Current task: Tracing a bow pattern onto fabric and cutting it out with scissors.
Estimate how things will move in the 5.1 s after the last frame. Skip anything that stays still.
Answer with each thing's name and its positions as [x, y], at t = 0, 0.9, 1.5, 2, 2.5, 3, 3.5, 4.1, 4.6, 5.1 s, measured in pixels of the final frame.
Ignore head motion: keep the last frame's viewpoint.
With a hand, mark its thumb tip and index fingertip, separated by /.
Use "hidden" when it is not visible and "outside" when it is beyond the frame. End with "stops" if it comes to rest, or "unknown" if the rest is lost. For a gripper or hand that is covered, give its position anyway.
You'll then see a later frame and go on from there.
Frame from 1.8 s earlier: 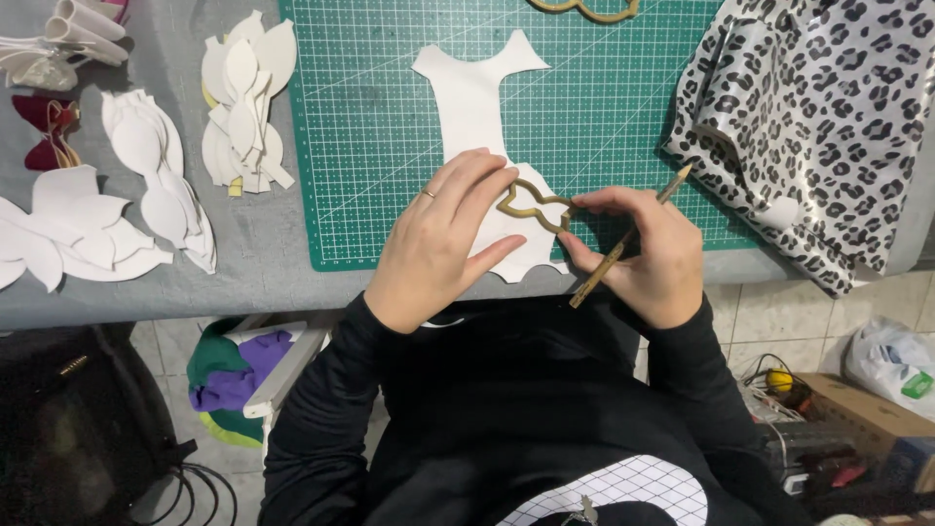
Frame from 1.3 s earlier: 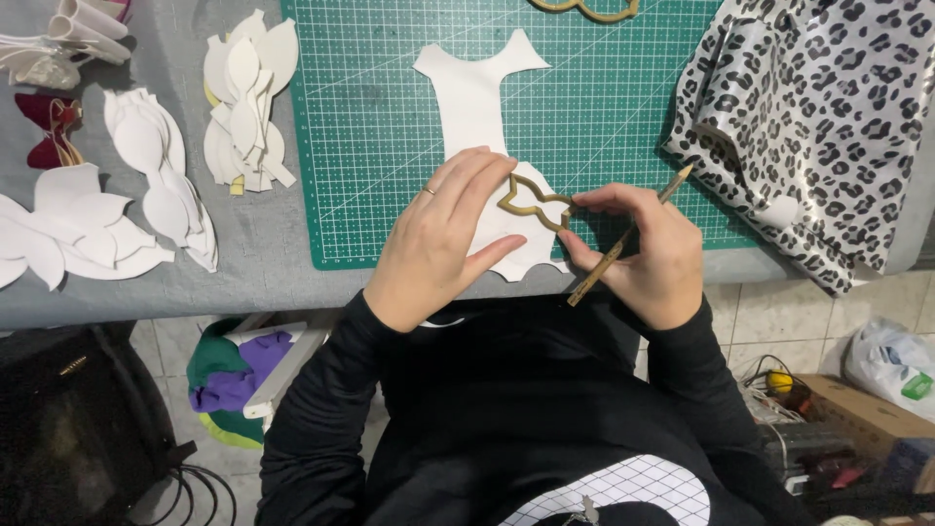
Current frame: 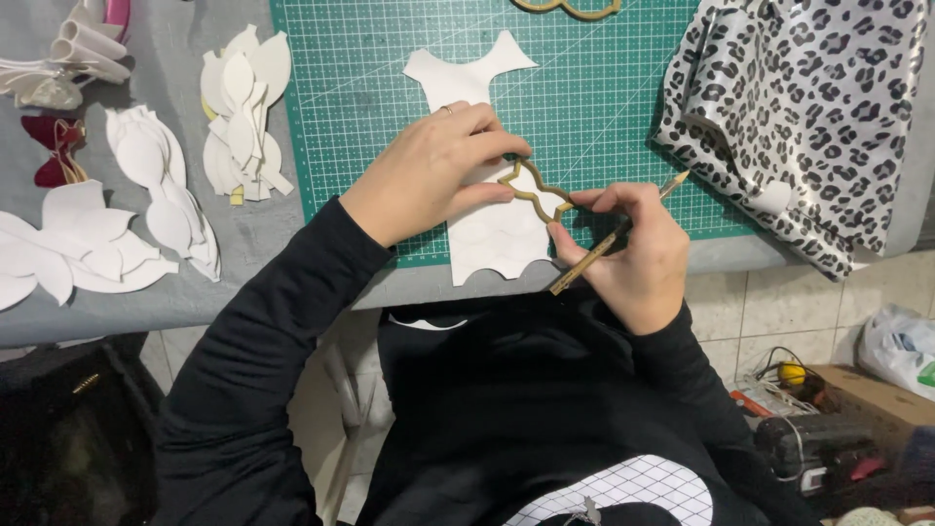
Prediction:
brown pencil: [619, 232] [618, 234] [625, 233] [635, 191] [617, 197] [579, 239] [627, 239] [643, 202] [680, 207] [618, 189]
left hand: [512, 202]/[520, 152] [511, 198]/[517, 155] [513, 203]/[520, 179] stops
right hand: [555, 224]/[608, 202] [553, 226]/[605, 206] [565, 232]/[597, 198] [575, 183]/[612, 176] [556, 184]/[590, 180] [528, 199]/[557, 202] [569, 206]/[601, 211] [580, 194]/[613, 193] [603, 186]/[640, 189] [554, 174]/[587, 174]

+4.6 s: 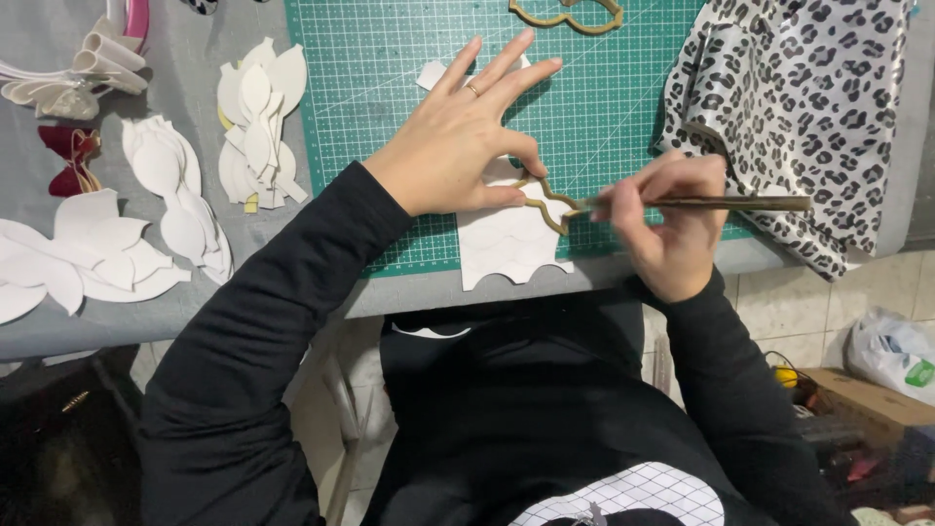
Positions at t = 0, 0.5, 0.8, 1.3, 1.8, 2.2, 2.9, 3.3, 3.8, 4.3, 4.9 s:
small gold bow template with notched ends: [544, 199] [542, 192] [542, 191] [543, 193] [544, 189] [543, 191] [542, 185] [552, 148] [454, 243] [511, 293] [512, 222]
brown pencil: [690, 203] [628, 188] [622, 189] [623, 167] [649, 175] [617, 163] [628, 130] [769, 168] [721, 226] [611, 300] [614, 210]
left hand: [520, 203]/[521, 182] [528, 201]/[526, 180] [526, 200]/[524, 179] [523, 198]/[520, 177] [526, 196]/[522, 174] [524, 196]/[521, 174] [521, 191]/[522, 170] [521, 162]/[519, 128] [429, 262]/[416, 221] [479, 315]/[473, 276] [495, 244]/[485, 204]
right hand: [614, 185]/[650, 186] [565, 174]/[598, 173] [559, 176]/[592, 173] [562, 171]/[594, 166] [581, 184]/[613, 180] [567, 191]/[592, 173] [575, 164]/[598, 152] [712, 135]/[736, 130] [696, 189]/[687, 178] [547, 313]/[551, 270] [548, 235]/[551, 194]

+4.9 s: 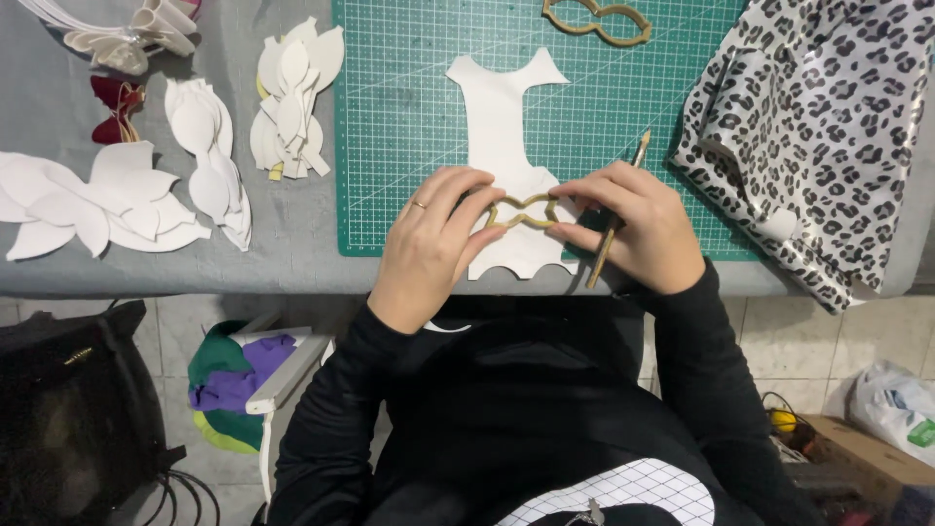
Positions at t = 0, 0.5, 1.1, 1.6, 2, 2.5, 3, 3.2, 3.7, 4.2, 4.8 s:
white fabric scrap: [503, 162] [503, 162] [503, 162] [503, 162] [503, 162] [511, 180] [527, 193] [526, 193] [487, 215] stops
small gold bow template with notched ends: [522, 212] [522, 209] [516, 207] [514, 208] [567, 181] [637, 181] [641, 177] [642, 176] [596, 157] [545, 147] [549, 145]
brown pencil: [619, 210] [620, 206] [615, 205] [613, 203] [672, 208] [728, 233] [731, 232] [732, 232] [687, 215] [639, 169] [641, 162]
left hand: [503, 231]/[497, 190] [510, 248]/[490, 179] [509, 245]/[491, 177] [511, 246]/[491, 176] [510, 247]/[482, 169] [479, 267]/[484, 232] [534, 279]/[522, 253] [540, 290]/[531, 248] [483, 279]/[467, 242] [522, 173]/[516, 119] [522, 176]/[517, 121]
right hand: [554, 229]/[560, 190] [557, 226]/[560, 188] [551, 223]/[553, 184] [547, 222]/[551, 183] [598, 201]/[615, 169] [656, 212]/[686, 186] [663, 209]/[692, 183] [662, 210]/[693, 183] [629, 181]/[647, 146] [580, 169]/[583, 130] [584, 164]/[588, 125]

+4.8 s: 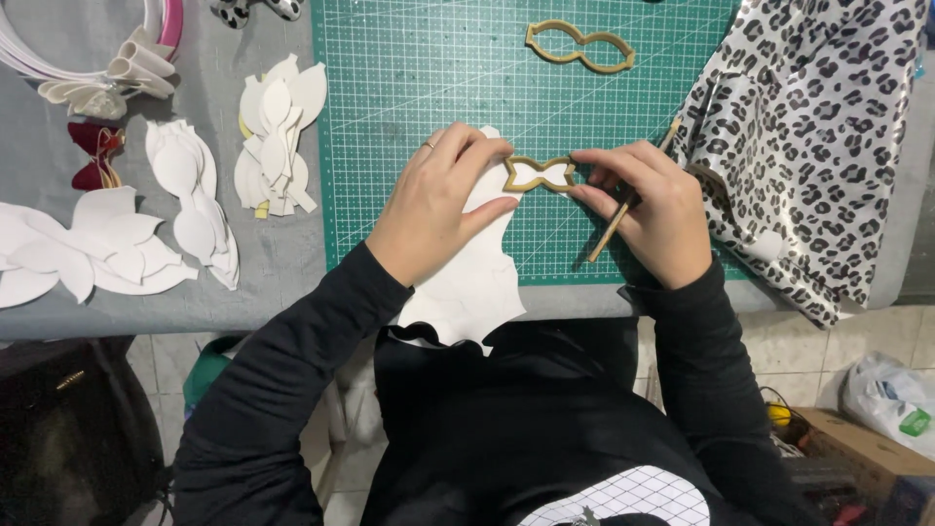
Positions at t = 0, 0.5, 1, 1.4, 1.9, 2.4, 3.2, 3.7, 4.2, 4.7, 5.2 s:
brown pencil: [633, 191] [632, 192] [632, 191] [631, 190] [636, 186] [632, 188] [671, 170] [613, 146] [608, 147] [617, 174] [657, 146]
left hand: [512, 207]/[506, 154] [514, 196]/[506, 161] [501, 193]/[506, 158] [516, 192]/[510, 163] [517, 199]/[508, 156] [518, 202]/[510, 160] [517, 189]/[510, 165] stops
right hand: [575, 192]/[578, 154] [571, 194]/[575, 154] [573, 193]/[576, 155] [571, 193]/[575, 152] [576, 191]/[581, 149] [574, 191]/[578, 150] [620, 139]/[611, 128] [549, 152]/[581, 143] [540, 154]/[574, 143] [548, 160]/[580, 159] [578, 143]/[610, 144]

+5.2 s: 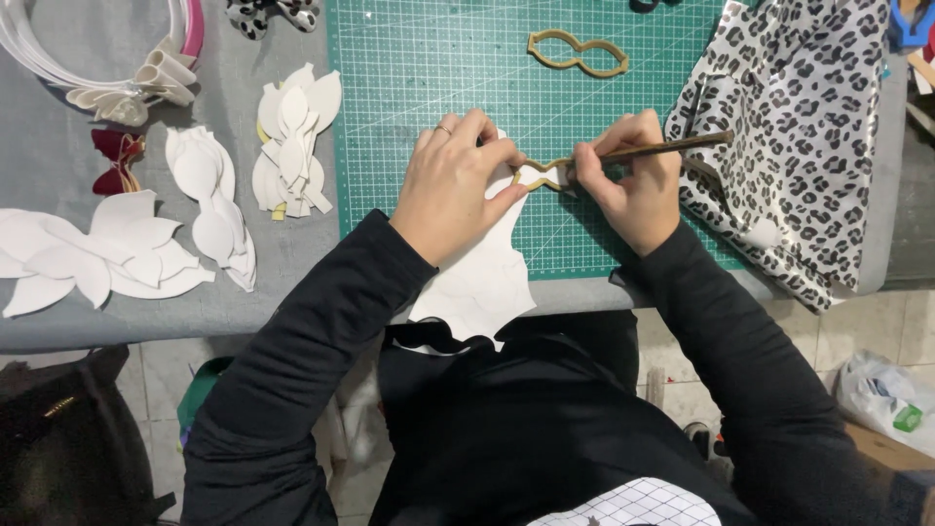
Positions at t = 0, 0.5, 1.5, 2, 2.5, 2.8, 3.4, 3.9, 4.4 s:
white fabric scrap: [488, 245] [488, 245] [488, 245] [488, 245] [488, 245] [488, 245] [488, 245] [527, 222] [504, 216]
small gold bow template with notched ends: [544, 174] [545, 172] [541, 170] [545, 175] [547, 174] [547, 175] [563, 177] [667, 121] [653, 133]
brown pencil: [650, 149] [624, 153] [600, 113] [616, 123] [618, 133] [611, 112] [600, 184] [688, 150] [630, 99]
left hand: [524, 190]/[515, 168] [524, 187]/[514, 164] [523, 187]/[514, 163] [523, 188]/[514, 164] [524, 187]/[513, 162] [523, 186]/[514, 161] [525, 186]/[519, 140] [487, 293]/[509, 240] [495, 317]/[487, 251]
right hand: [577, 149]/[607, 148] [557, 152]/[583, 148] [540, 155]/[563, 143] [564, 158]/[590, 141] [565, 160]/[592, 144] [566, 140]/[595, 124] [566, 187]/[565, 146] [664, 129]/[683, 109] [624, 65]/[636, 41]

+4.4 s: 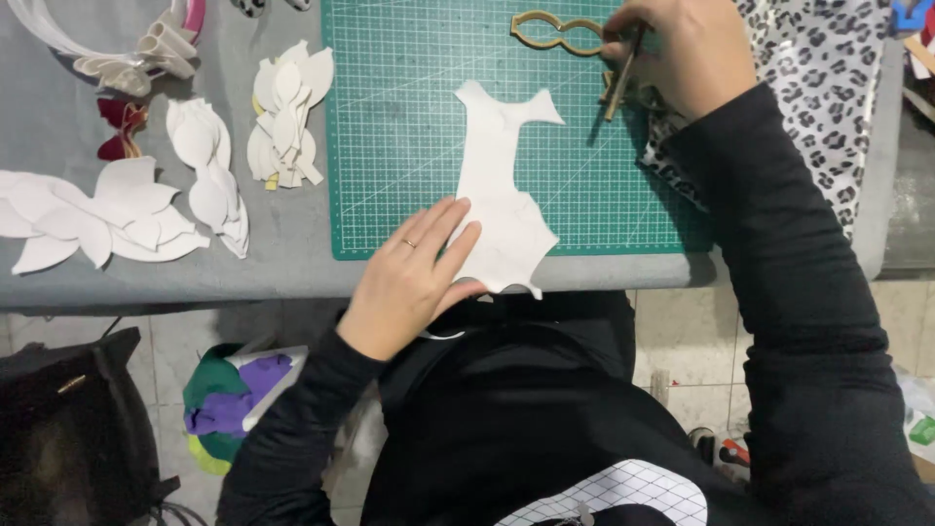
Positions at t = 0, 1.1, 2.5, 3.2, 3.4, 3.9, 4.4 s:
long gold bow template with rounded lobes: [561, 34] [504, 219] [523, 226] [571, 200] [585, 192] [583, 201] [547, 139]
brown pencil: [619, 83] [588, 232] [611, 244] [650, 244] [660, 242] [655, 253] [631, 191]
left hand: [485, 291]/[476, 223] [498, 253]/[469, 188] [496, 251]/[468, 184] [496, 253]/[468, 190] [513, 277]/[482, 212] [519, 297]/[503, 233] [534, 303]/[522, 249]
right hand: [613, 51]/[624, 27] [554, 225]/[560, 201] [575, 236]/[582, 212] [618, 224]/[632, 202] [627, 221]/[645, 204] [625, 230]/[642, 208] [595, 172]/[615, 151]

